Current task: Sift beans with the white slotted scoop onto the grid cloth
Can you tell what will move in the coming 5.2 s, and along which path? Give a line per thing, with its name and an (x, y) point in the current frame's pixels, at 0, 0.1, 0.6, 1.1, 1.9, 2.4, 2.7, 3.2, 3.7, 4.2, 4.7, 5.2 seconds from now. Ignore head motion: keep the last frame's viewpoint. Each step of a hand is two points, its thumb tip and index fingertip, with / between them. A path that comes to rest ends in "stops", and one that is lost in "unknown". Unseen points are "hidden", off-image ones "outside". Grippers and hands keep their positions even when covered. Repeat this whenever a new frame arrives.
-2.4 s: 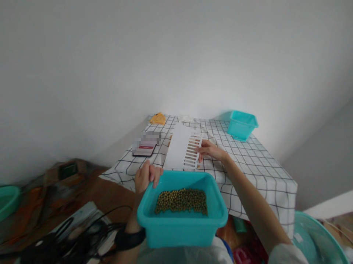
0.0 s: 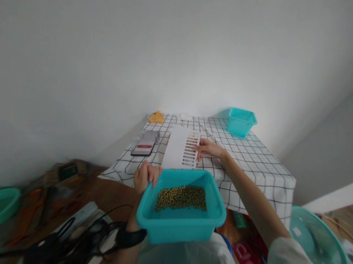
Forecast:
white slotted plastic scoop: (181, 148) (182, 148) (184, 149) (190, 135) (206, 144) (204, 149) (207, 150) (210, 146) (214, 147) (212, 151) (211, 146) (199, 151)
teal plastic tub with beans: (181, 205) (181, 205) (181, 205) (181, 205) (194, 204) (195, 205) (196, 204) (196, 204) (196, 204) (196, 204) (193, 205) (187, 211)
left hand: (148, 158)/(148, 181) (147, 158)/(148, 182) (148, 159)/(149, 182) (147, 160)/(149, 182) (161, 160)/(160, 179) (160, 158)/(161, 179) (159, 160)/(163, 179) (157, 158)/(161, 182) (158, 158)/(161, 182) (159, 158)/(161, 182) (155, 163)/(159, 186) (147, 172)/(147, 197)
right hand: (192, 150)/(191, 148) (192, 150)/(191, 148) (194, 154)/(194, 155) (199, 139)/(199, 138) (215, 150)/(216, 150) (214, 153)/(213, 151) (217, 152)/(216, 150) (219, 150)/(218, 149) (223, 150)/(222, 148) (221, 152)/(219, 151) (221, 150)/(220, 150) (211, 155)/(209, 156)

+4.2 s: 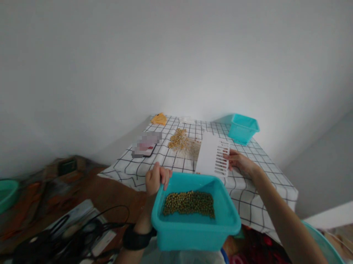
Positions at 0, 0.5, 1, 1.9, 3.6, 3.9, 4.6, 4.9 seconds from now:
white slotted plastic scoop: (213, 156) (213, 151) (201, 155) (196, 149) (206, 136) (203, 137) (203, 137) (222, 140)
teal plastic tub with beans: (195, 210) (191, 211) (185, 217) (184, 216) (189, 209) (190, 212) (191, 225) (193, 219)
left hand: (160, 160)/(161, 185) (155, 165)/(158, 189) (147, 174)/(146, 199) (145, 172)/(143, 198) (150, 164)/(156, 187) (147, 169)/(155, 193) (161, 195)/(168, 219) (142, 181)/(158, 209)
right hand: (223, 157)/(220, 156) (223, 156)/(221, 155) (212, 160)/(210, 161) (206, 152)/(206, 154) (212, 139)/(213, 139) (211, 141)/(210, 142) (211, 141)/(211, 140) (226, 153)/(225, 151)

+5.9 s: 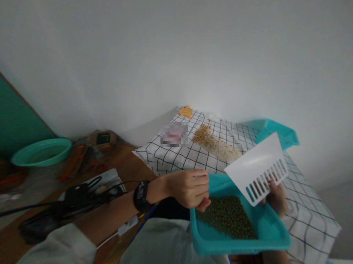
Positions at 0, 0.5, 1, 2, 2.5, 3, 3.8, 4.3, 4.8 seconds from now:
white slotted plastic scoop: (258, 169) (259, 169) (261, 169) (258, 172) (247, 165) (254, 124) (221, 115) (218, 112) (227, 114)
teal plastic tub with beans: (236, 217) (235, 216) (234, 213) (231, 213) (215, 205) (209, 202) (200, 197) (201, 197) (201, 192)
left hand: (210, 199)/(196, 203) (208, 197)/(195, 202) (202, 209)/(194, 209) (197, 206)/(190, 210) (179, 165)/(181, 188) unknown
right hand: (269, 180)/(262, 186) (269, 182)/(265, 184) (269, 182)/(265, 185) (266, 184)/(265, 185) (259, 178)/(258, 180) (260, 134)/(260, 133) (226, 120)/(226, 122) (223, 120)/(224, 121) unknown

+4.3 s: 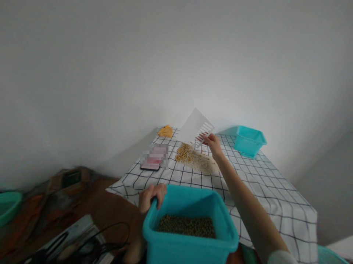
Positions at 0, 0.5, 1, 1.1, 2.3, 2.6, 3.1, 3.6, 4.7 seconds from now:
white slotted plastic scoop: (195, 128) (203, 129) (211, 130) (219, 133) (216, 148) (218, 146) (218, 146) (215, 147) (213, 148)
teal plastic tub with beans: (189, 224) (190, 218) (191, 221) (189, 222) (188, 228) (188, 228) (193, 232) (202, 233) (203, 233)
left hand: (151, 182)/(156, 211) (150, 184)/(156, 212) (151, 184)/(157, 210) (152, 184)/(157, 211) (153, 184)/(159, 211) (153, 184)/(159, 212) (160, 183)/(164, 211) (166, 186)/(171, 214) (166, 186)/(171, 214)

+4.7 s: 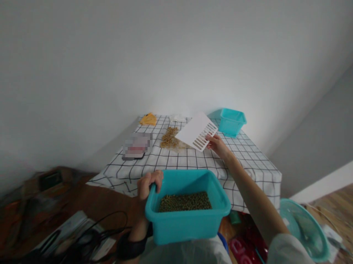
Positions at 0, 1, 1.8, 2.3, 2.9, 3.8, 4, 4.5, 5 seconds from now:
white slotted plastic scoop: (197, 132) (203, 134) (204, 136) (202, 138) (199, 137) (196, 139) (193, 141) (191, 144) (190, 142)
left hand: (148, 172)/(157, 195) (147, 172)/(157, 195) (147, 174)/(156, 197) (147, 173)/(157, 197) (147, 173)/(156, 197) (146, 175)/(156, 197) (146, 175)/(155, 197) (142, 176)/(152, 199) (141, 174)/(151, 197)
right hand: (206, 137)/(206, 139) (211, 136)/(213, 138) (213, 138)/(213, 137) (211, 139)/(212, 140) (208, 140)/(209, 141) (204, 141)/(206, 142) (201, 144)/(203, 144) (200, 146)/(200, 146) (198, 144)/(198, 146)

